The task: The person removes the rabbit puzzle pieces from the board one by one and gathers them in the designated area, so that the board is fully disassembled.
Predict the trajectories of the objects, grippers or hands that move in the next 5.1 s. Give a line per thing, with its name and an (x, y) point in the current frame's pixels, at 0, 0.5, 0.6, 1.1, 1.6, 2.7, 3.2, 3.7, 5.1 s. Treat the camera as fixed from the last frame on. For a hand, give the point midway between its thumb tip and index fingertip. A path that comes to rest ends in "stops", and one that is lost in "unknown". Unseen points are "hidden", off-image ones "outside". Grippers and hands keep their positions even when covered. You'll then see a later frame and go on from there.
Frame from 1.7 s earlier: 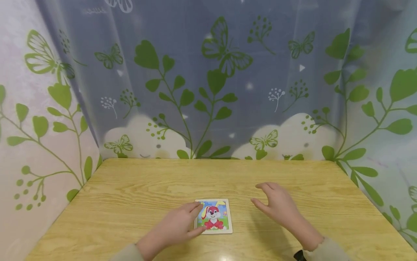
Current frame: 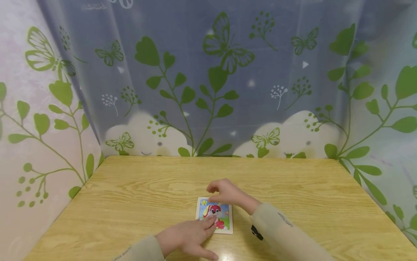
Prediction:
right hand: (208, 192) (206, 193) (205, 195) stops

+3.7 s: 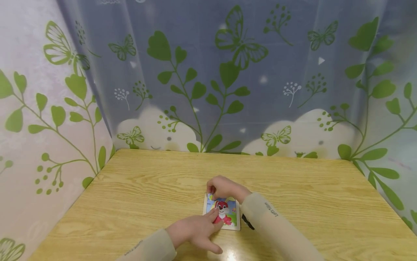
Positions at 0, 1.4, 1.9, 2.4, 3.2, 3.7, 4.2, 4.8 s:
blue puzzle piece with yellow motif: (210, 198) (210, 198) (211, 198) (214, 195) (226, 191) (237, 191) (246, 192) (256, 189)
right hand: (211, 193) (211, 192) (213, 192) (216, 190) (228, 187) (238, 186) (247, 186) (256, 183)

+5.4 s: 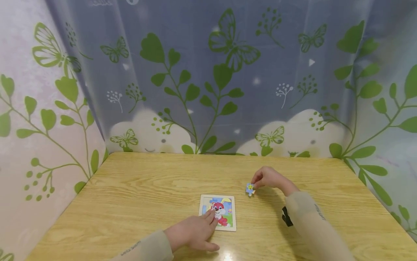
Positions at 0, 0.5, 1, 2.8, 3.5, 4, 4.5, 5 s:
right hand: (251, 182) (249, 184) (249, 184) (249, 185) (238, 186) (230, 190) (223, 193) (220, 197)

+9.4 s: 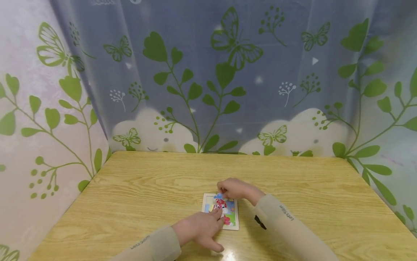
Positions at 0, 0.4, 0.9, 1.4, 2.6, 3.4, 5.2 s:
blue and red puzzle piece: (220, 198) (222, 196) (229, 194) (241, 192) (267, 191) stops
right hand: (222, 192) (225, 190) (231, 188) (242, 186) (266, 185) stops

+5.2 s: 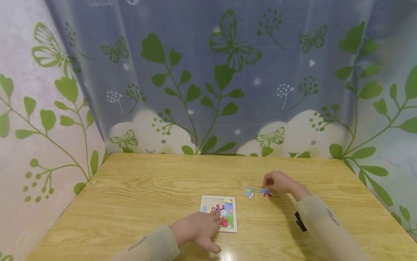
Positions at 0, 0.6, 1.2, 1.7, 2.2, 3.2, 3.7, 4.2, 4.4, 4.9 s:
right hand: (263, 185) (250, 188) (239, 193) (230, 198) (225, 199) stops

